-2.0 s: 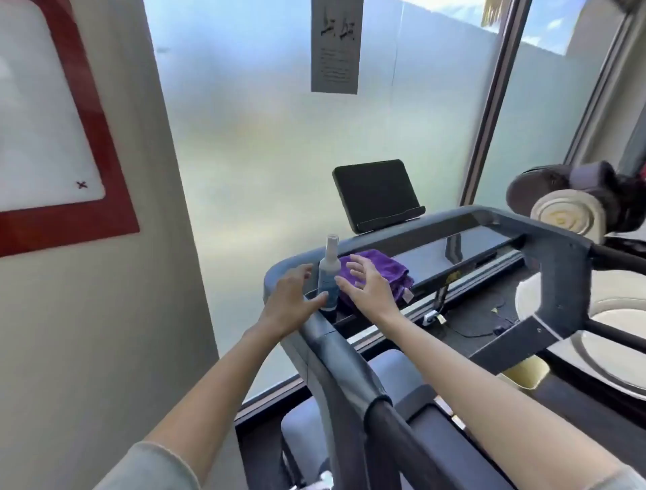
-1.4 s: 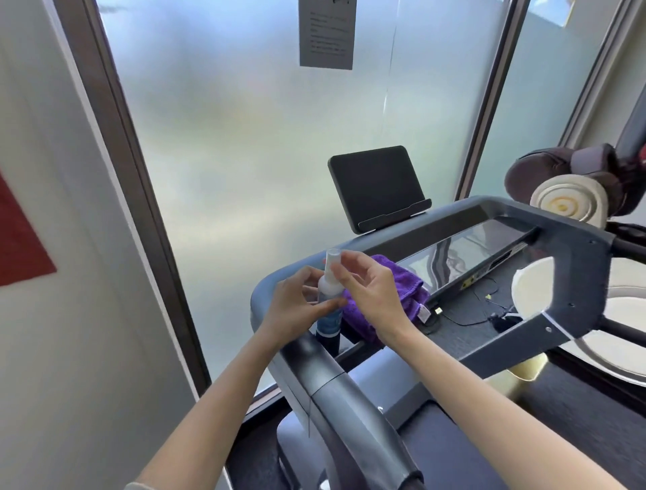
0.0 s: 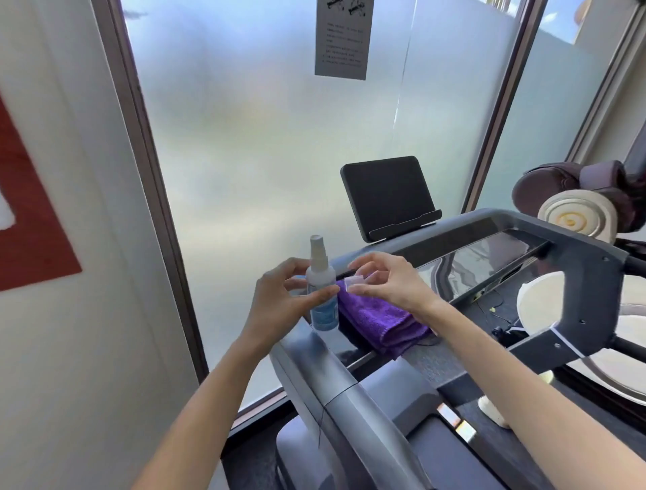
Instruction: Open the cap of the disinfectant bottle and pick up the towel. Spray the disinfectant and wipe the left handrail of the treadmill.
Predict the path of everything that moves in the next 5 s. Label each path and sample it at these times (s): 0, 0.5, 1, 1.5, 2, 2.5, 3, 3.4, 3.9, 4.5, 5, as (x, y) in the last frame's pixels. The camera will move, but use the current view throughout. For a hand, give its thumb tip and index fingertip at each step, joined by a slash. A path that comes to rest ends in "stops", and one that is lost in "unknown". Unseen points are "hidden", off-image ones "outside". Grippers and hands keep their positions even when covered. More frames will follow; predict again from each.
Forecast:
small spray bottle with blue label: (322, 291) (315, 290) (343, 289) (390, 291) (428, 291) (434, 308) (443, 307) (450, 310) (421, 335) outside outside
small clear plastic cap: (354, 283) (339, 305) (324, 326) stops
purple towel: (384, 318) (384, 318) (384, 318) (384, 318) (384, 318) (390, 309) (399, 262) (385, 250) (366, 372) hidden hidden
left hand: (336, 290)/(322, 270) (329, 286)/(317, 265) (358, 288)/(344, 260) (396, 293)/(364, 248) (356, 261)/(354, 251) (371, 303)/(352, 293) (389, 251)/(379, 248) (336, 225)/(332, 209) (304, 304)/(296, 280) outside/(402, 446) outside
right hand: (347, 290)/(348, 272) (323, 330)/(327, 322) (354, 260)/(354, 219) (388, 267)/(399, 230) (423, 227)/(411, 230) (421, 244)/(416, 244) (434, 243)/(431, 250) (453, 238)/(431, 251) (438, 258)/(405, 262) (634, 336)/(586, 356) outside

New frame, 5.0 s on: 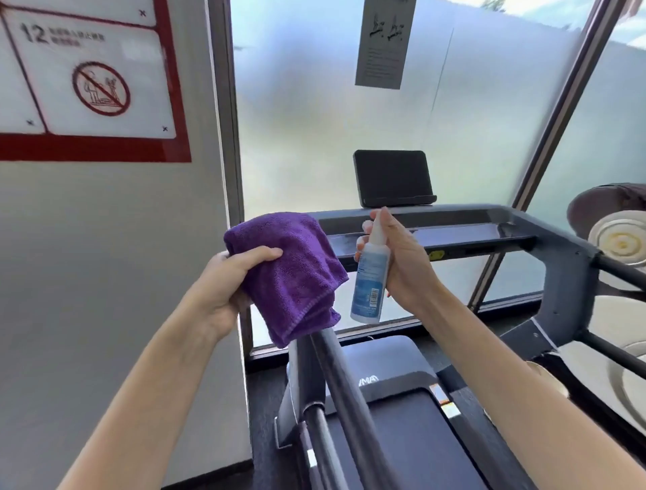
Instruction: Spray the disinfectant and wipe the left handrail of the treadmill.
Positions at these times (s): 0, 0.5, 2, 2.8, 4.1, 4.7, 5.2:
small spray bottle with blue label: (371, 274) (369, 300) (364, 306) (389, 320) (390, 325) (399, 318) (386, 320)
purple towel: (289, 275) (310, 308) (285, 318) (281, 350) (265, 377) (273, 394) (268, 393)
left hand: (282, 252)/(281, 242) (285, 274)/(283, 265) (266, 289)/(263, 280) (261, 313)/(258, 302) (252, 334)/(239, 321) (260, 349)/(247, 337) (256, 352)/(243, 337)
right hand: (378, 209)/(365, 219) (356, 238)/(349, 249) (338, 299)/(352, 252) (365, 314)/(378, 274) (374, 320)/(360, 287) (375, 313)/(371, 268) (371, 315)/(358, 281)

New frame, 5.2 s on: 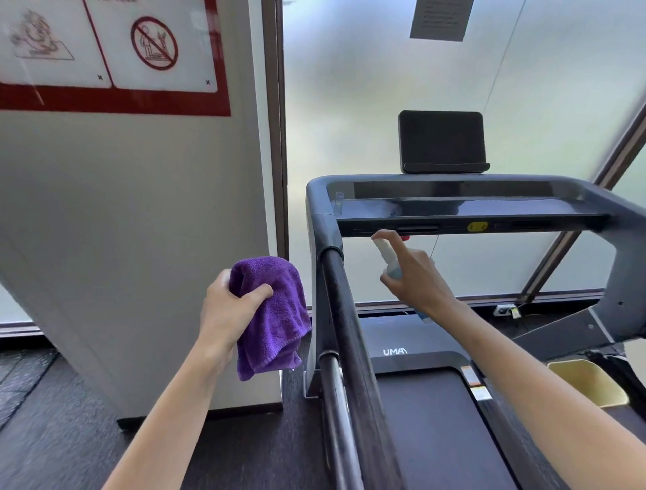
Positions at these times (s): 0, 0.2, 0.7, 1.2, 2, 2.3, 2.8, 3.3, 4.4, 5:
small spray bottle with blue label: (402, 277) (402, 275) (438, 324) (441, 338) (482, 436) outside outside (498, 481) (470, 416) (439, 375)
purple towel: (271, 315) (271, 315) (279, 335) (292, 365) (272, 436) (274, 454) (302, 461) (355, 471) (355, 329) (344, 278)
left hand: (271, 287)/(260, 274) (272, 286)/(262, 274) (279, 305)/(267, 293) (291, 332)/(276, 318) (276, 394)/(263, 368) (277, 410)/(264, 385) (302, 417)/(282, 393) (388, 415)/(368, 396) (391, 320)/(363, 300) (368, 272)/(343, 253)
right hand: (387, 272)/(377, 236) (387, 270)/(379, 234) (406, 310)/(404, 262) (420, 327)/(411, 276) (455, 410)/(445, 345) (479, 464)/(470, 402) (487, 479)/(479, 435) (458, 441)/(454, 397) (431, 387)/(435, 347) (413, 356)/(414, 311)

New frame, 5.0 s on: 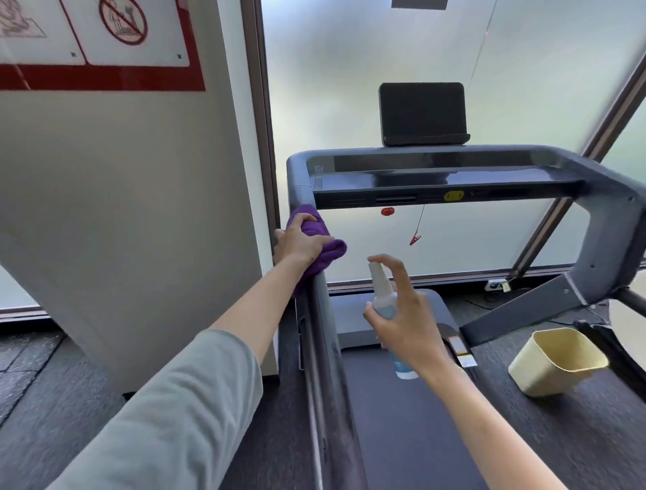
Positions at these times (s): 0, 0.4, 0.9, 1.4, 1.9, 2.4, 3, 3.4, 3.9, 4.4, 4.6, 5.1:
small spray bottle with blue label: (391, 318) (379, 306) (400, 322) (397, 344) (412, 360) (429, 379) (479, 469) (430, 430) (411, 400) (389, 346) (387, 352) (392, 372)
purple towel: (315, 242) (319, 281) (315, 244) (328, 333) (324, 304) (332, 352) outside (332, 382) (328, 352) (311, 250) (312, 258) (324, 326)
left hand: (337, 235)/(314, 219) (337, 276)/(316, 250) (335, 249)/(317, 225) (353, 326)/(328, 290) (349, 305)/(327, 268) (360, 343)/(332, 305) outside/(351, 412) (367, 368)/(332, 326) (330, 326)/(311, 306) (316, 232)/(325, 243) (315, 235)/(329, 251) (330, 298)/(304, 294)
right hand: (370, 304)/(368, 262) (351, 288)/(359, 250) (379, 308)/(379, 262) (374, 324)/(381, 278) (389, 338)/(398, 291) (404, 356)/(413, 306) (437, 415)/(463, 374) (389, 391)/(410, 341) (378, 367)/(393, 330) (367, 323)/(374, 284) (364, 328)/(371, 287) (364, 343)/(378, 302)

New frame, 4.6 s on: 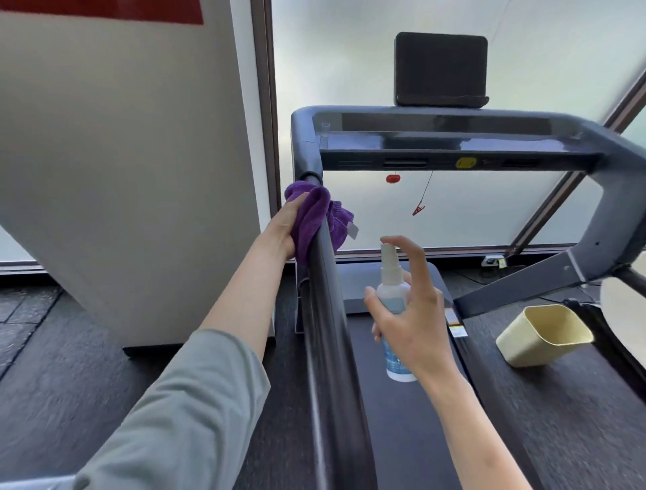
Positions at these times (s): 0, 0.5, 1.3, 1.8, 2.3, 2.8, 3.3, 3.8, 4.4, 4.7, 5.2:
small spray bottle with blue label: (395, 312) (399, 332) (395, 302) (398, 320) (417, 363) outside outside outside outside outside outside
purple towel: (317, 217) (328, 287) (318, 199) (318, 214) (328, 266) (340, 383) outside outside outside outside (355, 464)
left hand: (322, 193)/(335, 210) (337, 257)/(308, 254) (331, 185)/(297, 173) (337, 205)/(302, 190) (351, 257)/(311, 234) (383, 375)/(326, 321) outside outside outside/(330, 452) outside (404, 469)/(338, 398)
right hand: (371, 289)/(383, 245) (371, 303)/(391, 259) (372, 282)/(384, 240) (375, 295)/(390, 253) (392, 330)/(414, 287) (436, 467)/(475, 439) outside outside outside outside outside

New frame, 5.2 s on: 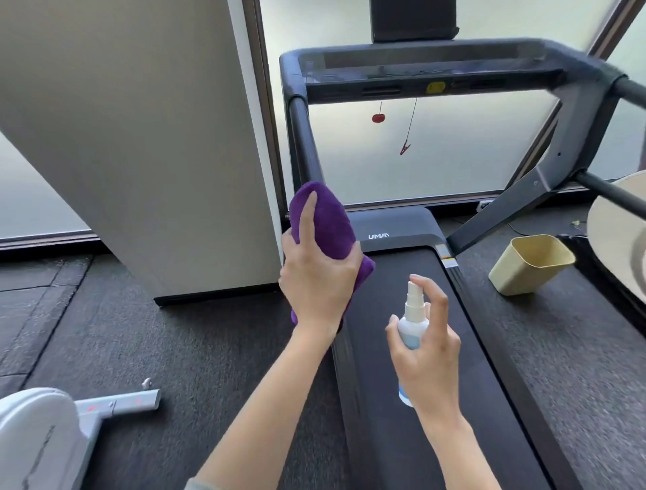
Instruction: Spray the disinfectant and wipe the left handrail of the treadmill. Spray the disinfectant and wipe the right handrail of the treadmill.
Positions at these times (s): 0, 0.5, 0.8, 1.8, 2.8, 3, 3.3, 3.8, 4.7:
small spray bottle with blue label: (413, 343) (425, 345) (415, 337) (404, 336) (259, 285) (243, 270) (255, 241) (260, 223) (268, 240)
purple towel: (327, 237) (332, 268) (330, 244) (324, 269) (198, 255) (193, 232) (217, 199) (243, 172) (246, 172)
left hand: (359, 241)/(313, 194) (366, 264)/(305, 228) (359, 238)/(306, 194) (342, 242)/(323, 236) (211, 247)/(211, 232) (203, 223)/(208, 211) (226, 192)/(232, 185) (249, 168)/(262, 162) (247, 169)/(266, 169)
right hand: (391, 319)/(409, 283) (401, 321)/(422, 286) (391, 314)/(413, 278) (382, 314)/(402, 278) (254, 262)/(268, 227) (245, 253)/(258, 218) (261, 235)/(272, 202) (269, 213)/(286, 193) (276, 237)/(298, 222)

